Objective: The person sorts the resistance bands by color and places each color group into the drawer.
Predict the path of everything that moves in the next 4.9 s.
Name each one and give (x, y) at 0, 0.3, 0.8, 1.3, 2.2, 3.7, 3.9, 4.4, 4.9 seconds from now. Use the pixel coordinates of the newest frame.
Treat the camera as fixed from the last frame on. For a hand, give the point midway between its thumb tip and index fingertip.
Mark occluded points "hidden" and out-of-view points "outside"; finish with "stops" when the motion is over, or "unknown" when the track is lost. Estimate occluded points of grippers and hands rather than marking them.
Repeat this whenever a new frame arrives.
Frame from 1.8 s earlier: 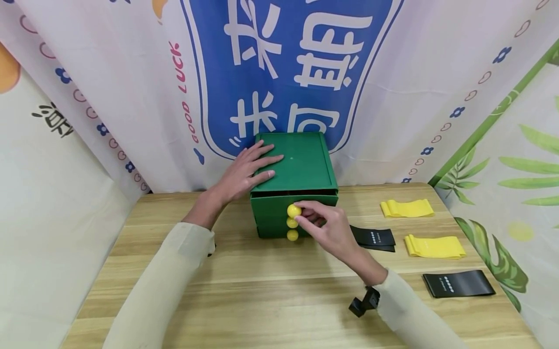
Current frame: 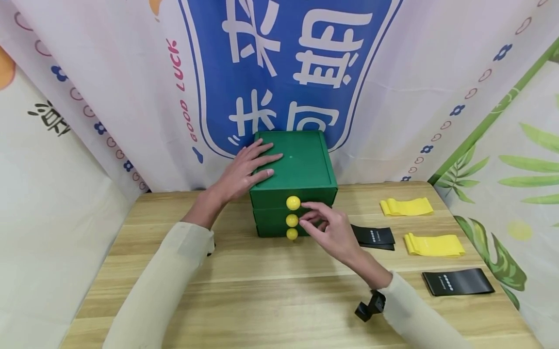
green drawer with yellow knob: (293, 216) (293, 216) (292, 216) (292, 216) (293, 227) (294, 242) (293, 244) (293, 249) (293, 250)
right hand: (292, 215) (292, 225) (285, 225) (284, 223) (284, 234) (286, 253) (286, 256) (286, 263) (286, 263)

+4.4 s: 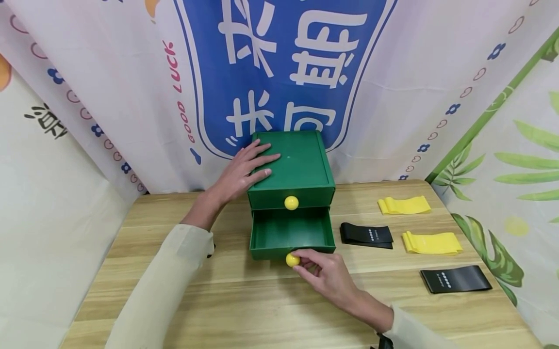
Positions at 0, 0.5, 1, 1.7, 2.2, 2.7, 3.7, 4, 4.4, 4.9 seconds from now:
black resistance band: (367, 236) (367, 236) (367, 236) (367, 236) (367, 236) (367, 236) (353, 233) (352, 232) (353, 233) (357, 234)
right hand: (285, 263) (285, 263) (293, 263) (326, 238) (336, 228) (338, 228) (336, 231) (336, 232) (336, 232) (340, 228)

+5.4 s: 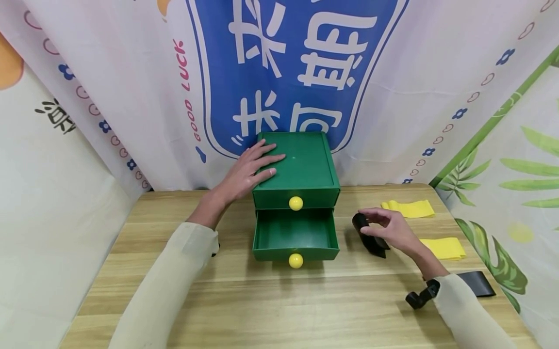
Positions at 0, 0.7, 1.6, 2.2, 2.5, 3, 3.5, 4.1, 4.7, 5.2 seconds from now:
black resistance band: (369, 236) (356, 223) (358, 210) (347, 203) (340, 205) (330, 213) (315, 221) (305, 227) (302, 232) (302, 239)
right hand: (352, 220) (355, 208) (356, 191) (346, 184) (336, 188) (321, 199) (307, 212) (292, 225) (288, 229) (305, 229)

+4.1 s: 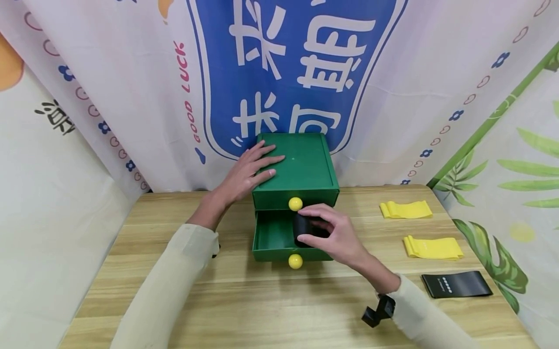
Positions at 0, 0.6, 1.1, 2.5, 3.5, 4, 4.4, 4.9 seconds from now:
black resistance band: (305, 228) (301, 233) (302, 240) stops
right hand: (292, 225) (288, 229) (305, 230) (365, 243) (402, 270) (415, 284) (417, 288) (418, 288)

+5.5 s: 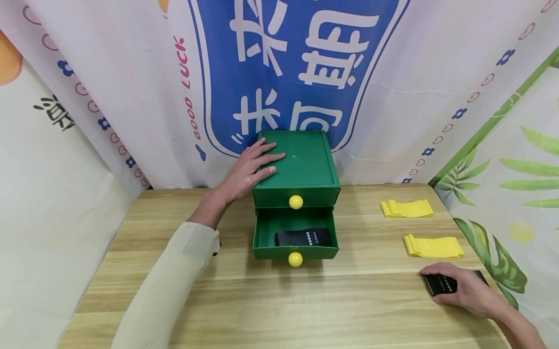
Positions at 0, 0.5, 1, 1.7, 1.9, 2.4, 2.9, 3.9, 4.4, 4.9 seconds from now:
black resistance band: (444, 284) (441, 280) (444, 285) (442, 283) (435, 275) (409, 263) (402, 254) (374, 231) (360, 221) (346, 216)
right hand: (416, 286) (414, 277) (413, 268) (418, 256) (420, 252) (412, 243) (401, 234) (373, 212) (359, 202) (342, 197)

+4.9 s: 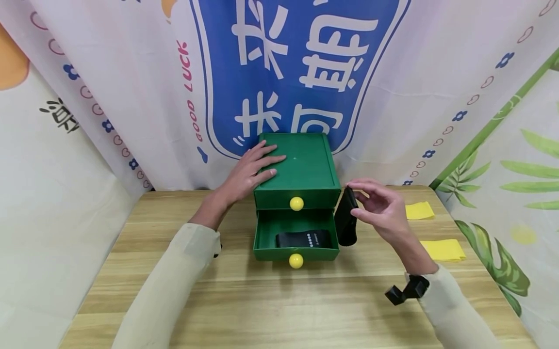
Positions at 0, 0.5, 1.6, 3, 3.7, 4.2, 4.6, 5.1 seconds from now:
black resistance band: (346, 217) (339, 214) (319, 224) (295, 235) stops
right hand: (342, 198) (329, 196) (309, 218) (299, 238) (295, 265) (293, 267) (289, 265) (289, 261)

